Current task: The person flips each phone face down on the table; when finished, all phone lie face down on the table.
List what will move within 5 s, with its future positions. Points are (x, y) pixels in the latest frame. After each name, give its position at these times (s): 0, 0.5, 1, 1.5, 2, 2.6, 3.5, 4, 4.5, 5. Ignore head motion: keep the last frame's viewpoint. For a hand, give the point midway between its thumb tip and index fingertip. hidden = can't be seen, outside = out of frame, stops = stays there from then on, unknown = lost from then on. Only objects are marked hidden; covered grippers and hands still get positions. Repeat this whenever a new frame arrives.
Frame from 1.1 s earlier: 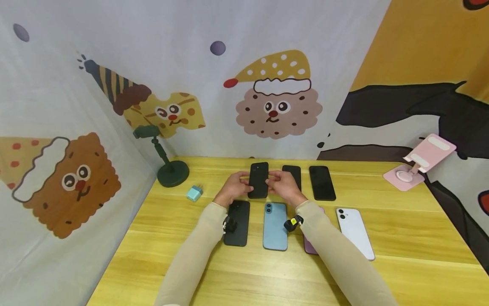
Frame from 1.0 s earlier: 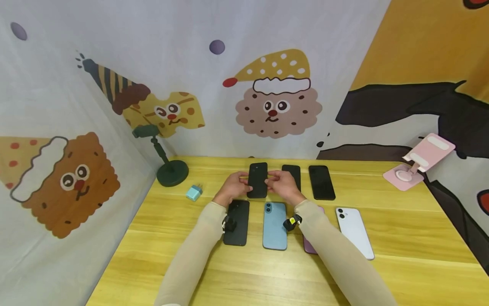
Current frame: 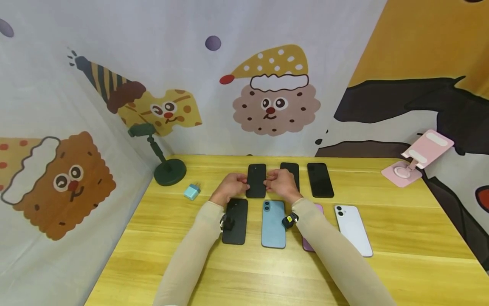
black phone: (292, 173) (292, 173) (292, 173) (292, 173) (291, 180) (292, 177) (299, 179) (300, 179) (298, 177) (295, 180)
left hand: (250, 181) (252, 179) (267, 172) (283, 174) (282, 175) (281, 172) (295, 176) (292, 176) stops
right hand: (266, 179) (267, 178) (279, 172) (294, 171) (297, 172) (292, 172) (300, 169) (309, 169) (307, 170) (304, 174)

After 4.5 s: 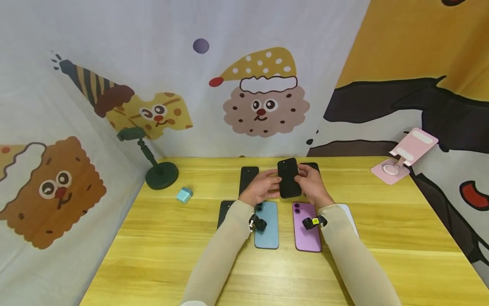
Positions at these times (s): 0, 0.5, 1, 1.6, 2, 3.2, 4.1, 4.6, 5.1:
black phone: (313, 167) (313, 167) (313, 167) (313, 167) (313, 167) (313, 167) (315, 183) stops
left hand: (284, 175) (281, 175) (280, 180) (279, 181) (279, 179) (302, 176) (304, 176) (307, 176) (313, 179)
right hand: (298, 170) (296, 174) (295, 176) (295, 178) (295, 179) (318, 171) (321, 175) (318, 177) (315, 175)

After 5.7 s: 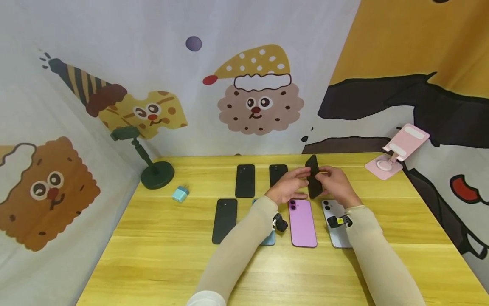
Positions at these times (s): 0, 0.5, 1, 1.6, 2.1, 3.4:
left hand: (312, 175) (307, 173) (309, 174) (307, 179) (307, 182) (306, 188)

